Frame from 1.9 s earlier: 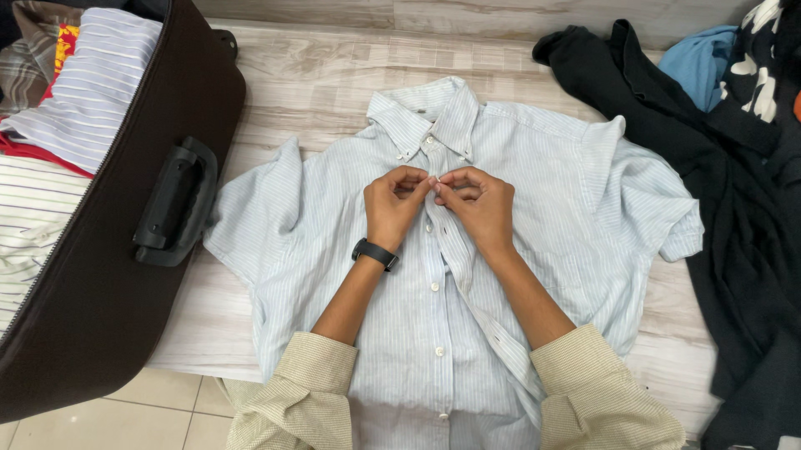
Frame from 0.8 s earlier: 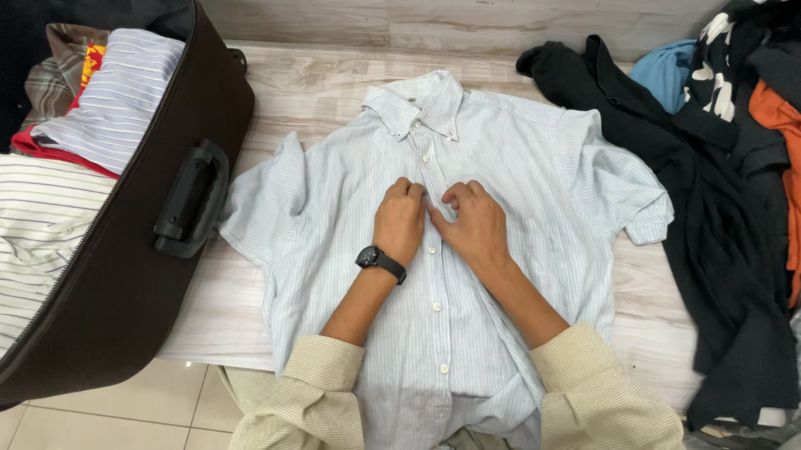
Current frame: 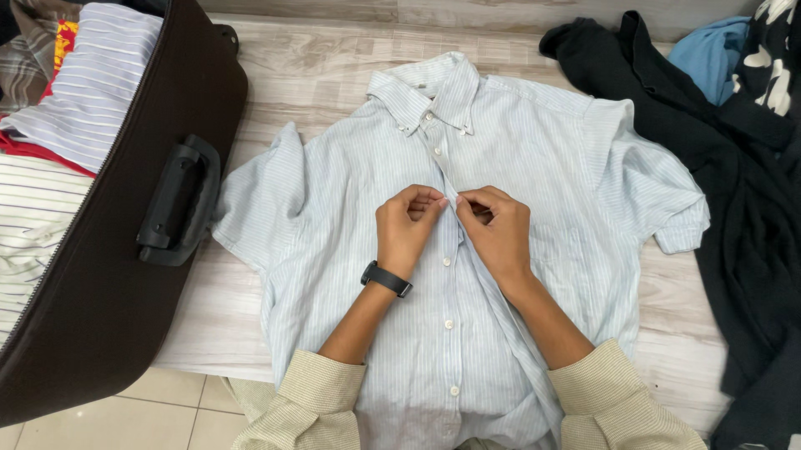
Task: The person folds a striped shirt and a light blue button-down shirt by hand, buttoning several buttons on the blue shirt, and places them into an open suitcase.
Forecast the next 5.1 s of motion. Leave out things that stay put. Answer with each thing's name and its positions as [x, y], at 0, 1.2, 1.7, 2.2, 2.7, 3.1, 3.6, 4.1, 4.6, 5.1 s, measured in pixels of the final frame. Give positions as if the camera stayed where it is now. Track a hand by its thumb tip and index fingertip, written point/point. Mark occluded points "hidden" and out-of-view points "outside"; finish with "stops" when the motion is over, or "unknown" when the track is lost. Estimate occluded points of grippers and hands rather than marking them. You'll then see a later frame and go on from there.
light blue button-down shirt: [451, 265] [452, 265] [442, 250] [431, 202] [443, 208] [452, 211] [452, 222] [443, 230] [438, 235] [438, 228]
left hand: [444, 199]/[440, 197] [437, 197]/[431, 194] [385, 183]/[365, 147] [371, 113]/[355, 82] [451, 171]/[448, 133] [454, 168]/[450, 132] [442, 168]/[445, 135] [436, 191]/[434, 152] [414, 184]/[413, 178] [419, 198]/[414, 188]
right hand: [460, 199]/[458, 197] [460, 199]/[457, 196] [494, 183]/[506, 145] [476, 122]/[485, 89] [484, 104]/[483, 86] [523, 243]/[538, 227] [530, 393]/[510, 365] [493, 249]/[515, 199] [440, 206]/[448, 189] [451, 185]/[453, 183]

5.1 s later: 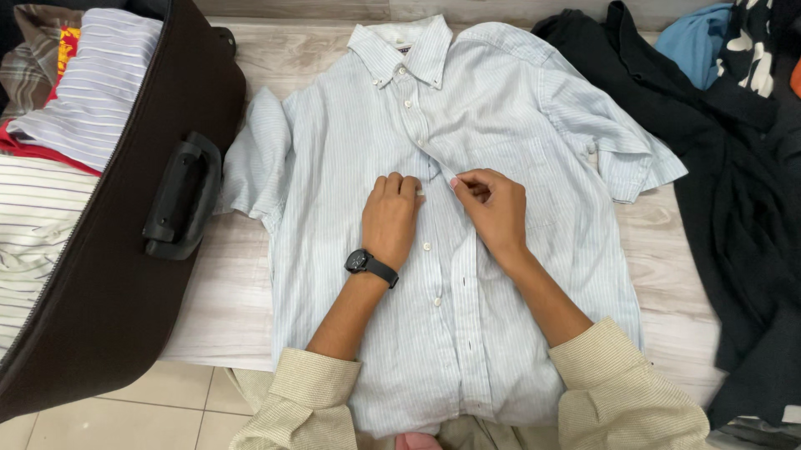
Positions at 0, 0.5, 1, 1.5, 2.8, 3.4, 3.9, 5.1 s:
left hand: [422, 198]/[417, 188] [430, 193]/[426, 190] [424, 192]/[424, 185] [427, 193]/[429, 187] [425, 235]/[419, 221] [440, 246]/[439, 241] [435, 244]/[438, 236] [375, 267]/[348, 228]
right hand: [453, 185]/[454, 182] [445, 190]/[446, 177] [445, 193]/[440, 182] [438, 199]/[440, 187] [440, 248]/[449, 228] [454, 252]/[452, 242] [453, 249]/[451, 238] [510, 263]/[515, 224]

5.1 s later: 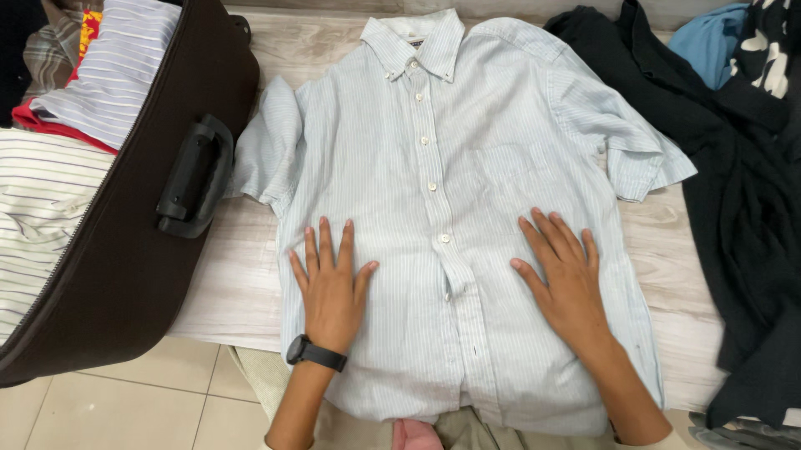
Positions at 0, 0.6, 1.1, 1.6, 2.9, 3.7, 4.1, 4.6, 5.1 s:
light blue button-down shirt: [446, 225] [454, 204] [455, 203] [454, 200] [453, 200] [450, 202] [450, 203] stops
left hand: [379, 260]/[353, 220] [369, 156]/[355, 122] [411, 156]/[409, 145] [439, 178]/[436, 176] [442, 178]/[440, 174] [440, 177]/[439, 174] [439, 171]/[440, 175] [442, 183]/[435, 182] [427, 170]/[414, 157]
right hand: [514, 260]/[521, 221] [513, 172]/[515, 134] [477, 166]/[484, 153] [456, 182]/[462, 179] [454, 177]/[456, 178] [457, 176]/[457, 175] [450, 184]/[459, 167] [447, 190]/[457, 168] [468, 169]/[498, 132]

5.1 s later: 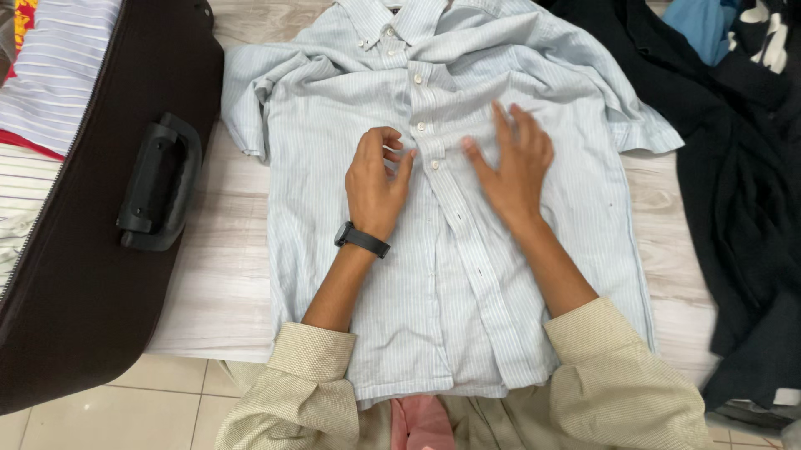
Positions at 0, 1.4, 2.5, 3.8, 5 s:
light blue button-down shirt: [444, 190] [377, 269] outside [454, 220] [450, 227]
left hand: [412, 153]/[398, 140] [297, 131]/[268, 110] outside [425, 157]/[405, 119] [436, 153]/[413, 111]
right hand: [456, 150]/[486, 110] [448, 295]/[473, 238] outside [545, 170]/[552, 121] [581, 103]/[576, 90]

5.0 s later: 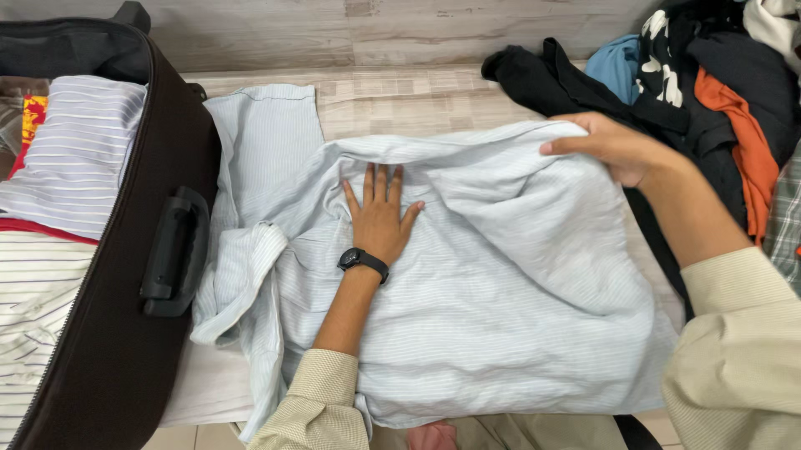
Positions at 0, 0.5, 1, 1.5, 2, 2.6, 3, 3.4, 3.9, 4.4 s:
light blue button-down shirt: [444, 269] [441, 262] [443, 246] [439, 240] [441, 239] [441, 244] stops
left hand: [423, 202]/[397, 168] [405, 190]/[369, 163] [365, 166]/[324, 142] [364, 148]/[329, 122] [410, 199]/[396, 168] [402, 208]/[391, 176] [401, 209]/[389, 178] [400, 212]/[388, 181] [452, 184]/[420, 158] [491, 208]/[471, 172]
right hand: [544, 152]/[536, 141] [500, 166]/[515, 126] [499, 163]/[516, 128] [497, 151]/[518, 119] [496, 147]/[517, 115] [506, 194]/[505, 161] [533, 179]/[546, 149] [560, 177]/[575, 155] [558, 171]/[594, 138] [595, 161]/[610, 161]

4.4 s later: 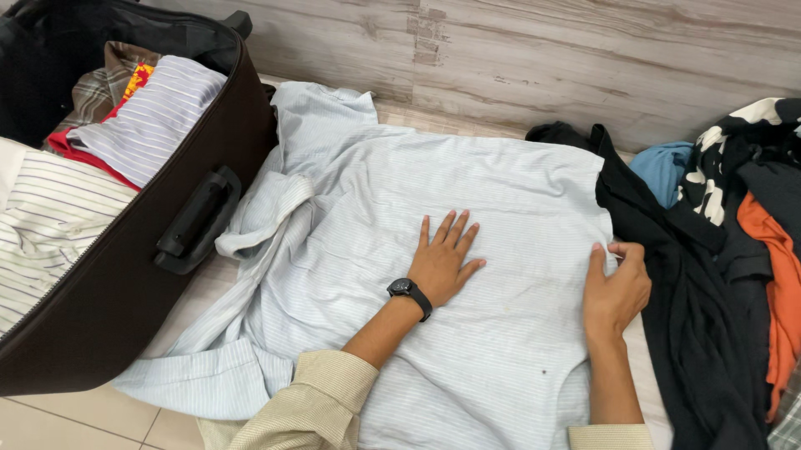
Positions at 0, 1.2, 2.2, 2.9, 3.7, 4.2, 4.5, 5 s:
light blue button-down shirt: [425, 281] [423, 283] [427, 285] [425, 285] [427, 285] [417, 283] [417, 280] [417, 266]
right hand: [595, 246]/[609, 249] [549, 250]/[579, 241] [591, 253]/[619, 258] [595, 255]/[618, 261] [505, 256]/[526, 229] [506, 257]/[524, 225] [507, 248]/[525, 218] [466, 262]/[485, 222]

